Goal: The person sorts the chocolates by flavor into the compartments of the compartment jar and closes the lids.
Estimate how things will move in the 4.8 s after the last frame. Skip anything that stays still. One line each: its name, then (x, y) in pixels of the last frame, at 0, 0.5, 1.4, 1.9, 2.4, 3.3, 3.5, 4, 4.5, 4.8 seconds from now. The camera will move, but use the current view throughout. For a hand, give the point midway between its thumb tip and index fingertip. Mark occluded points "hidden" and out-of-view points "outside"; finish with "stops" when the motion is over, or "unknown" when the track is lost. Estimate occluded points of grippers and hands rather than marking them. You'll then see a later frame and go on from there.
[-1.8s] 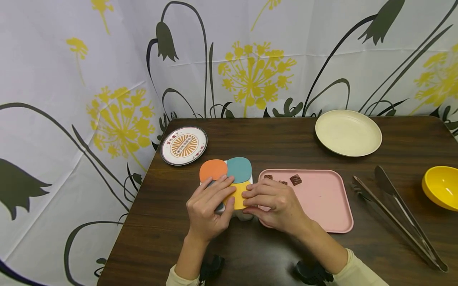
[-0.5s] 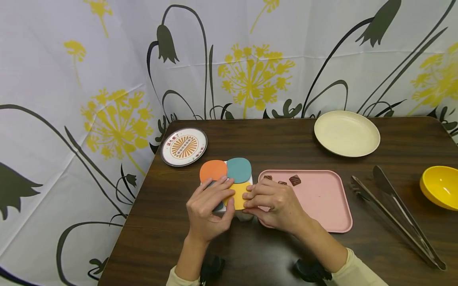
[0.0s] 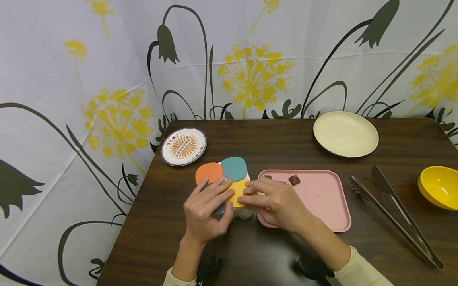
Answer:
blue jar lid: (219, 207) (228, 208) (238, 207) (240, 204) (240, 204) (241, 203) (240, 203) (237, 200) (235, 193) (234, 192)
left hand: (223, 195) (225, 208) (232, 206) (232, 203) (233, 203) (232, 204) (232, 204) (228, 198) (222, 192) (222, 191)
right hand: (235, 201) (241, 188) (239, 210) (239, 205) (241, 204) (241, 203) (241, 204) (237, 198) (239, 190) (240, 190)

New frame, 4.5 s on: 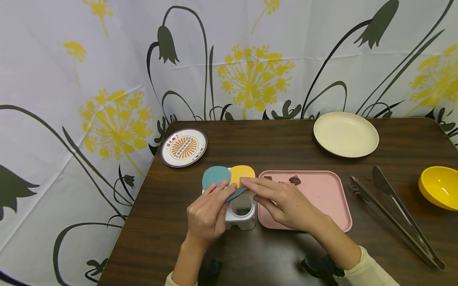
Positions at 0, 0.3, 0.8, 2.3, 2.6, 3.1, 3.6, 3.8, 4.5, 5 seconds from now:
metal tongs: (398, 216) (398, 216) (398, 216) (397, 213) (397, 214) (399, 212) (374, 199) (348, 196) (329, 193) (330, 192)
right hand: (239, 191) (240, 190) (254, 193) (382, 204) (382, 205) (384, 202) (357, 193) (334, 194) (315, 192) (317, 191)

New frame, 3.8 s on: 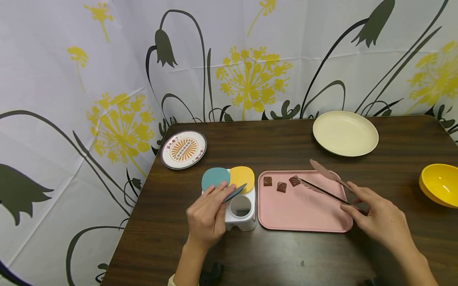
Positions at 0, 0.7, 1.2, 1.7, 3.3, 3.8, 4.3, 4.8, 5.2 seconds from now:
metal tongs: (346, 195) (328, 193) (329, 192) (329, 192) (294, 209) (293, 211) (301, 206) (320, 195) (318, 195)
square chocolate: (294, 181) (294, 181) (295, 180) (296, 179) (245, 206) hidden hidden hidden hidden
right hand: (333, 194) (315, 192) (316, 191) (317, 192) (288, 210) (284, 212) (294, 206) (305, 195) (302, 194)

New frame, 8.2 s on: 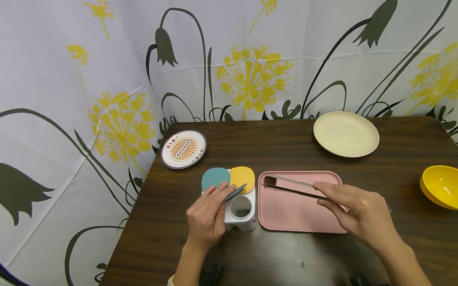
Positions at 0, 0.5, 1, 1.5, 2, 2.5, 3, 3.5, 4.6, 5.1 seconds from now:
metal tongs: (320, 193) (300, 208) (294, 209) (296, 210) (314, 187) (306, 189) (302, 187) (303, 186) (315, 180) (299, 200)
square chocolate: (270, 181) (248, 204) (244, 208) hidden hidden hidden hidden hidden hidden hidden
square chocolate: (268, 182) (268, 182) (268, 182) (268, 182) (268, 182) (268, 182) (268, 182) (268, 179) (269, 168) (247, 201)
right hand: (307, 195) (290, 207) (283, 209) (286, 209) (300, 189) (293, 188) (288, 186) (288, 186) (301, 182) (289, 202)

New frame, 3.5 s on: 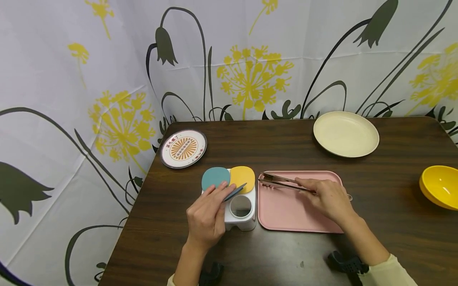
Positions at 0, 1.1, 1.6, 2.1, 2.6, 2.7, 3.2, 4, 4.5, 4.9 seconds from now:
metal tongs: (303, 186) (314, 180) (299, 199) (292, 203) (294, 202) (297, 202) (330, 196) (394, 207) stops
square chocolate: (268, 179) (269, 167) (247, 200) (242, 206) hidden hidden hidden hidden hidden hidden
right hand: (288, 185) (301, 182) (290, 202) (282, 204) (284, 205) (286, 204) (315, 199) (374, 198) (381, 199) (380, 199)

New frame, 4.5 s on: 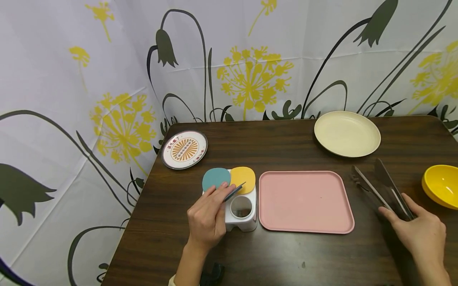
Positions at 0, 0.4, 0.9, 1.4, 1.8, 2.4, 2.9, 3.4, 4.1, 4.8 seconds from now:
blue jar lid: (235, 191) (235, 191) (234, 192) (234, 192) (235, 192) (237, 200) (240, 207) stops
right hand: (382, 199) (381, 199) (360, 181) (271, 192) (239, 202) (238, 206) (238, 211) stops

